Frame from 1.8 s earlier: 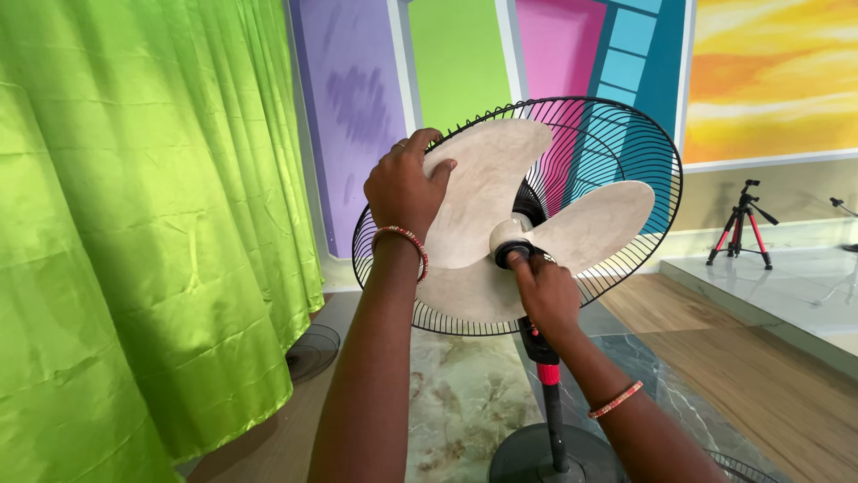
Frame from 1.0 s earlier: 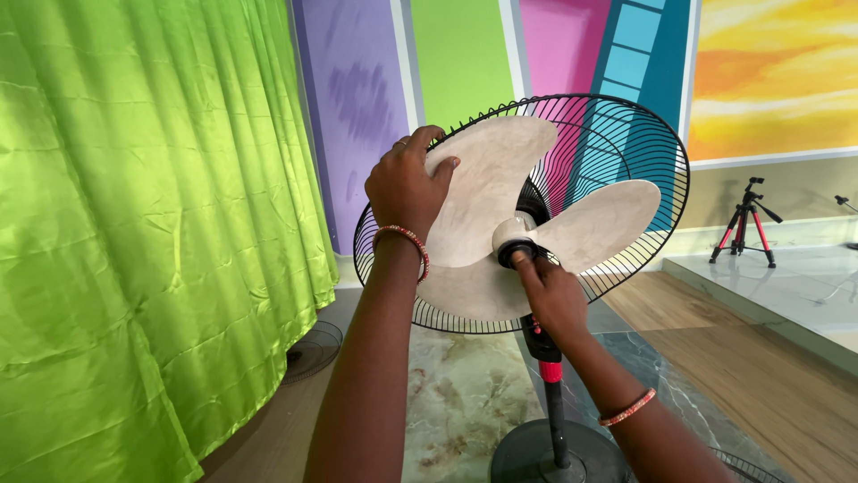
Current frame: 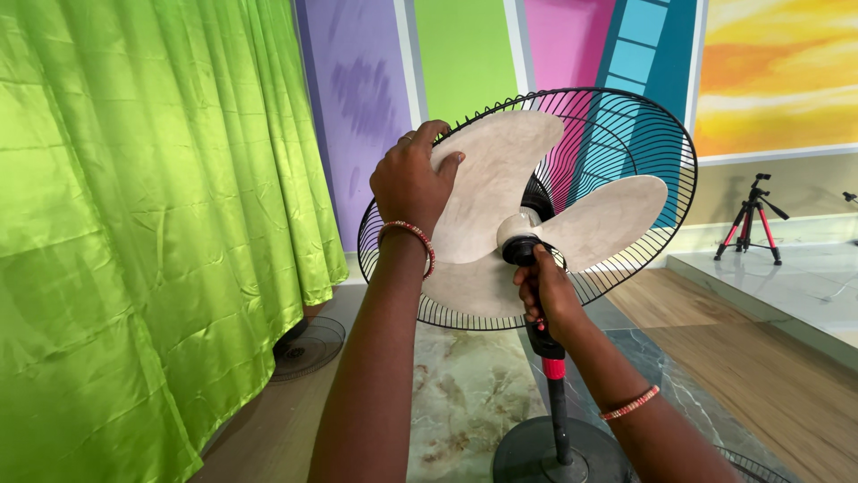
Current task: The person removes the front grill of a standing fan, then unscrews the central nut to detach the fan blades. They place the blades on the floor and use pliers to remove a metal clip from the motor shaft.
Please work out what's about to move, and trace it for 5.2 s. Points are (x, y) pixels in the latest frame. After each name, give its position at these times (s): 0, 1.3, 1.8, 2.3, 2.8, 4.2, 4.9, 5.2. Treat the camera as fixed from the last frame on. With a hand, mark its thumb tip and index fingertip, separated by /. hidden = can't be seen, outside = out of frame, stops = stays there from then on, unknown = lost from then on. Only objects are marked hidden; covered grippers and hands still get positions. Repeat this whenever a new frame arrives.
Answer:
right hand: (537, 245)/(521, 280) (510, 257)/(537, 274) (538, 247)/(531, 278) (534, 245)/(520, 284) (534, 247)/(509, 285) (505, 262)/(536, 270) (511, 253)/(531, 281) (514, 262)/(537, 282)

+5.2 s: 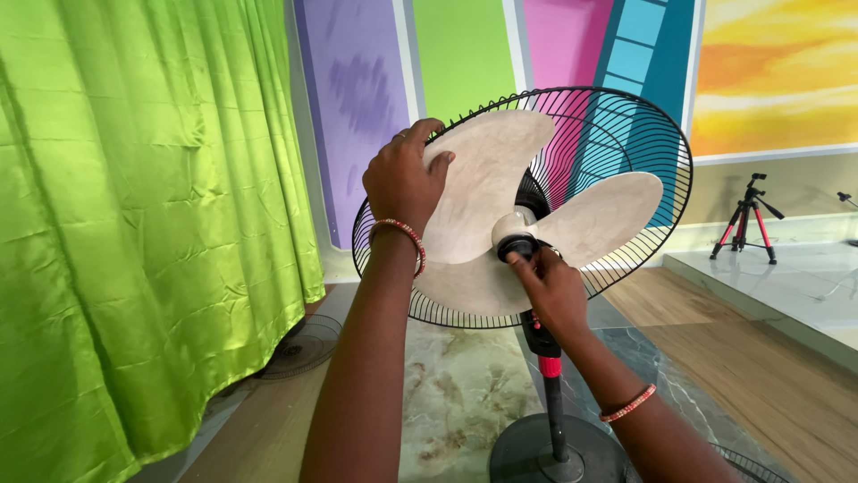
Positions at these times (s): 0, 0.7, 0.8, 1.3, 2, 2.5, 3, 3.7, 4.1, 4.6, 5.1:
right hand: (514, 260)/(536, 280) (505, 262)/(536, 271) (508, 254)/(532, 283) (508, 256)/(532, 274) (530, 243)/(509, 282) (528, 243)/(516, 281) (508, 250)/(530, 275) (529, 242)/(512, 280) (505, 263)/(536, 272) stops

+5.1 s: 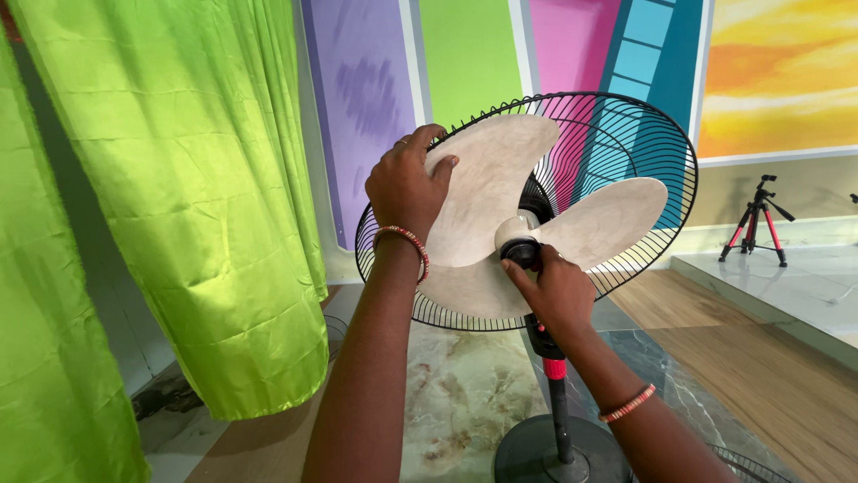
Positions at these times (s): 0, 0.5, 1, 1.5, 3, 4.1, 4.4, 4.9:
right hand: (508, 265)/(541, 271) (524, 254)/(540, 275) (535, 249)/(516, 287) (530, 253)/(508, 295) (508, 264)/(537, 281) (513, 260)/(540, 268) (527, 257)/(531, 291) (508, 274)/(541, 261)

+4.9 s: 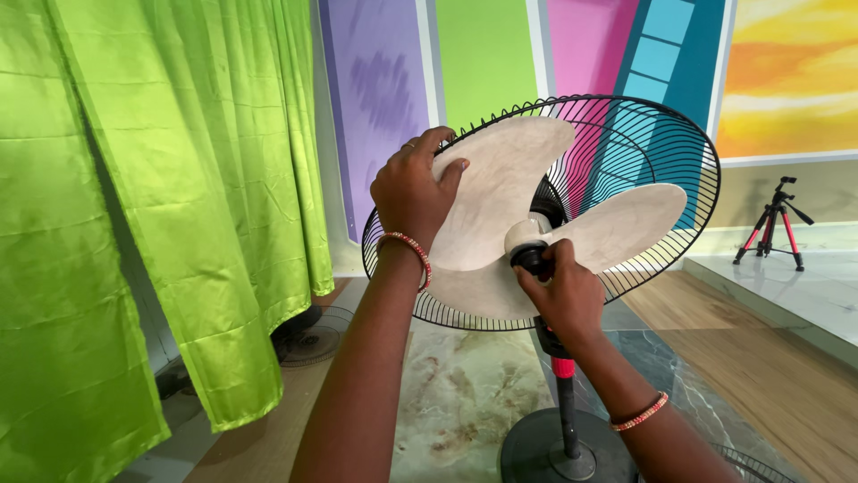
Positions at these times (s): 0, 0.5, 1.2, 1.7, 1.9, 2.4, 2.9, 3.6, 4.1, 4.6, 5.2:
left hand: (465, 162)/(447, 134) (471, 153)/(455, 126) (468, 151)/(459, 121) (466, 147)/(456, 117) (469, 147)/(458, 117) (464, 150)/(452, 121) stops
right hand: (519, 271)/(552, 259) (542, 248)/(538, 281) (548, 237)/(529, 280) (517, 253)/(551, 261) (534, 236)/(534, 277) (517, 258)/(552, 264) (546, 237)/(532, 279) (521, 251)/(553, 256) (528, 261)/(557, 261) (521, 255)/(554, 252) (530, 268)/(563, 250)

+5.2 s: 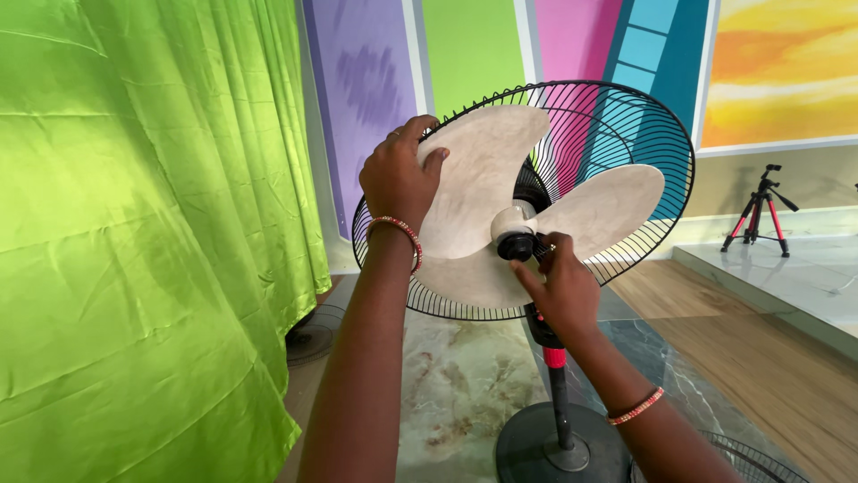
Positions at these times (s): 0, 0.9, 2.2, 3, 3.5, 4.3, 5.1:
black round fan blade nut: (516, 246) (514, 244) (514, 245) (515, 247) (518, 247) (518, 247) (531, 231)
left hand: (443, 152)/(430, 123) (444, 150)/(429, 122) (446, 150)/(431, 123) (446, 151)/(431, 123) (448, 149)/(434, 118) (469, 143)/(430, 128) (522, 232)/(515, 253)
right hand: (516, 266)/(548, 246) (514, 260)/(546, 261) (506, 263)/(541, 267) (535, 252)/(518, 286) (524, 131)/(551, 66) (513, 127)/(544, 99) (571, 113)/(607, 99)

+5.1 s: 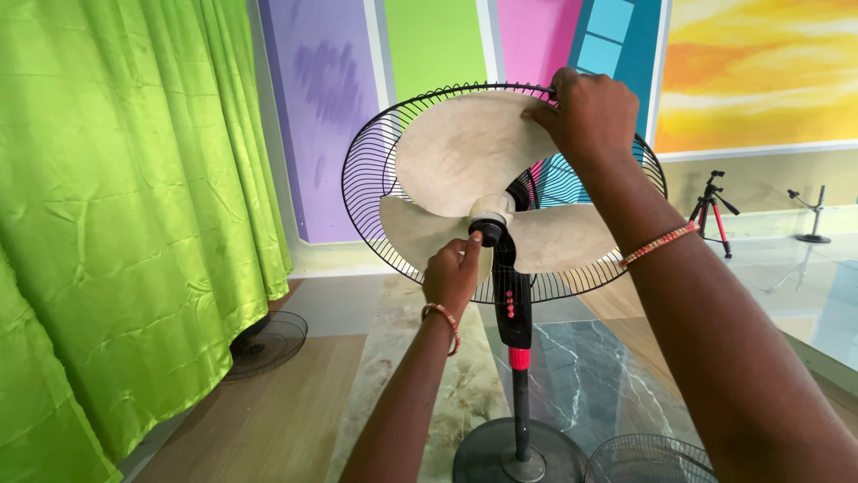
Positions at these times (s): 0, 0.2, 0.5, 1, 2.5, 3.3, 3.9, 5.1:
left hand: (478, 232)/(472, 255) (483, 221)/(483, 255) (492, 230)/(487, 254) (495, 238)/(465, 245) (494, 230)/(480, 263) (499, 227)/(483, 257) (496, 226)/(485, 261) (505, 249)/(479, 224)
right hand: (526, 111)/(562, 98) (529, 111)/(566, 96) (526, 114)/(563, 99) (528, 114)/(563, 98) (536, 114)/(571, 101) (543, 113)/(581, 101) stops

